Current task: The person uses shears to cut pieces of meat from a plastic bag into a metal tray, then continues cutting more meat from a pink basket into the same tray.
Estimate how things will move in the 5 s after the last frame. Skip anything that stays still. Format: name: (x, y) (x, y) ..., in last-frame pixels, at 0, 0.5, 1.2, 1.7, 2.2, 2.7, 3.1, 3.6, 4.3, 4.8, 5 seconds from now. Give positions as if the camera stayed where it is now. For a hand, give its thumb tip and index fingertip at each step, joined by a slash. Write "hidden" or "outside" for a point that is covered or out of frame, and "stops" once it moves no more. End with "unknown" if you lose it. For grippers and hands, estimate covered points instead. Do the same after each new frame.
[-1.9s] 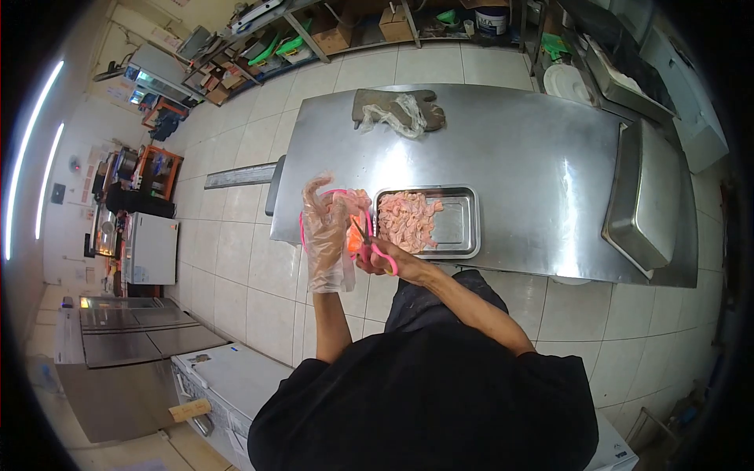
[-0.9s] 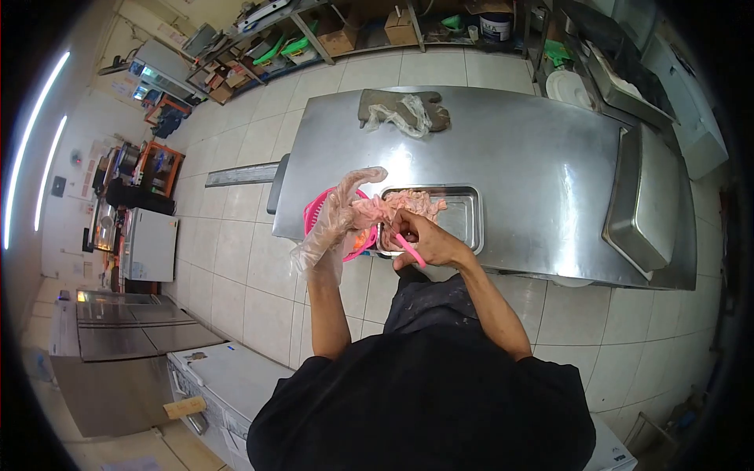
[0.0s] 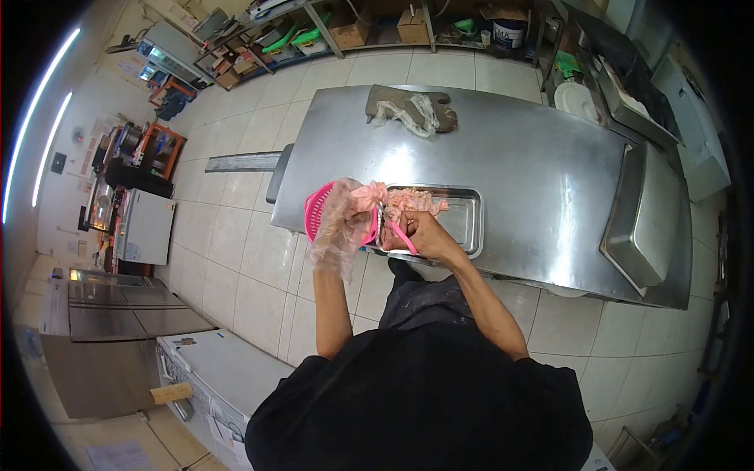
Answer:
pink-handled kitchen shears: (386, 223) (376, 224) (388, 228) (394, 219) (399, 222) (386, 226) (379, 224) (375, 222) (367, 230) (380, 212) (388, 210)
large raw meat piece: (369, 195) (354, 190) (368, 203) (378, 199) (381, 200) (363, 205) (365, 201) (355, 197) (352, 201) (367, 187) (372, 191)
left hand: (352, 191)/(350, 183) (360, 203)/(345, 177) (373, 210)/(379, 205) (380, 205)/(386, 205) (387, 188)/(382, 162) (377, 196)/(354, 170) (354, 194)/(347, 193) (338, 200)/(326, 182) (352, 205)/(357, 184) (367, 191)/(369, 191) (378, 196)/(378, 193)
right hand: (387, 248)/(403, 236) (372, 250)/(383, 235) (381, 255)/(384, 233) (383, 232)/(381, 220) (403, 246)/(396, 237) (387, 257)/(375, 233) (375, 257)/(371, 222) (379, 252)/(357, 218) (359, 265)/(347, 205) (366, 230)/(378, 222) (377, 219)/(377, 218)

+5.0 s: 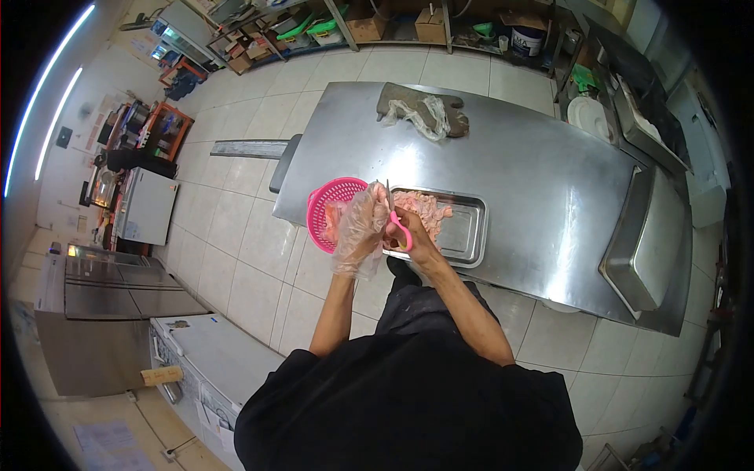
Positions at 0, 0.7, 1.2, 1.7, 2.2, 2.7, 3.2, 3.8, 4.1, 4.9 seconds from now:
pink-handled kitchen shears: (394, 217) (396, 217) (394, 211) (396, 210) (395, 209) (398, 211) (394, 211) (425, 196) (441, 195) (443, 197)
large raw meat piece: (378, 195) (379, 197) (377, 197) (382, 192) (379, 192) (390, 201) (384, 199) (416, 186) (430, 183) (431, 189)
left hand: (384, 202)/(384, 198) (389, 205)/(384, 203) (381, 203)/(376, 205) (391, 202)/(381, 201) (386, 203)/(378, 202) (390, 212)/(391, 198) (383, 209)/(387, 196) (411, 191)/(417, 185) (427, 188)/(427, 189) (426, 192)/(428, 197)
right hand: (382, 226)/(381, 223) (398, 228)/(392, 229) (398, 218)/(394, 227) (400, 216)/(396, 229) (401, 215)/(389, 225) (404, 209)/(399, 233) (401, 211)/(398, 230) (448, 194)/(419, 211) (463, 193)/(434, 207) (461, 182)/(430, 195)

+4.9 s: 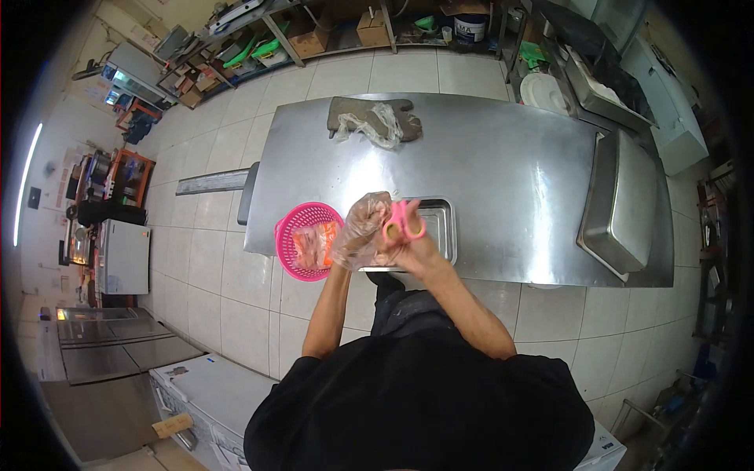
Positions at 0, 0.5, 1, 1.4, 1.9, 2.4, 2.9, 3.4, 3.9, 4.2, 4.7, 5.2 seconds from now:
pink-handled kitchen shears: (401, 213) (458, 238) (403, 246) (373, 262) (361, 245) (379, 231) (394, 234) (390, 228) (488, 185) (474, 240) (458, 238) (470, 239)
small raw meat piece: hidden (388, 217) (393, 222) (357, 235) (357, 228) (371, 218) (385, 213) (382, 214) hidden hidden hidden hidden
left hand: (383, 210)/(387, 214) (395, 221)/(386, 204) (388, 226)/(382, 196) (360, 225)/(354, 193) (353, 232)/(356, 206) (380, 230)/(375, 218) (376, 218)/(378, 211) (378, 226)/(379, 213) (401, 241)/(406, 225) (396, 237)/(396, 224) (406, 245)/(398, 222) (352, 245)/(348, 230)
right hand: (416, 195)/(387, 214) (447, 236)/(449, 244) (400, 248)/(394, 256) (384, 262)/(370, 281) (350, 270)/(355, 247) (376, 238)/(376, 242) (417, 245)/(383, 248) (394, 242)/(389, 244) (493, 193)/(485, 200) (458, 243)/(475, 245) (451, 243)/(462, 243) (457, 246)/(471, 242)

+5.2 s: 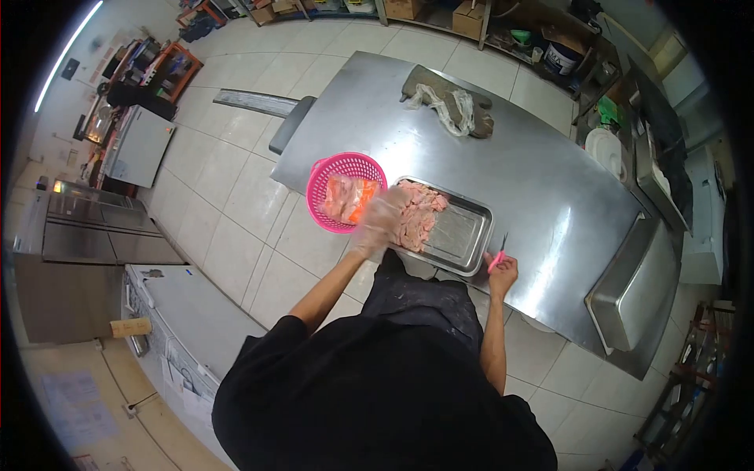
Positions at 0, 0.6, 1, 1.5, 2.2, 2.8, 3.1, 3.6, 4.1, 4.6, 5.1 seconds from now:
pink-handled kitchen shears: (500, 254) (489, 257) (512, 270) (412, 238) (431, 228) (453, 257) (420, 246) (408, 248) (414, 233) (447, 226) (445, 223)
raw meat strip: hidden (336, 197) (319, 192) (404, 195) (426, 198) hidden hidden hidden hidden hidden hidden
pale raw meat piece: hidden hidden hidden hidden hidden (380, 195) (421, 197) (404, 202) (427, 206) (443, 202) (427, 205)
left hand: (391, 214)/(393, 198) (336, 206)/(337, 203) (324, 189)/(319, 190) (405, 187)/(391, 189) (426, 202)/(413, 182) (390, 195)/(390, 191) (422, 185)/(410, 159) (407, 185)/(389, 156) (432, 207)/(437, 170) (437, 210)/(447, 192) (421, 215)/(432, 194)
right hand: (486, 256)/(500, 258) (477, 264)/(495, 255) (498, 273)/(513, 267) (410, 261)/(408, 246) (420, 248)/(431, 243) (441, 270)/(453, 268) (424, 267)/(415, 265) (421, 262)/(387, 252) (400, 264)/(412, 234) (429, 246)/(439, 229) (436, 239)/(428, 227)

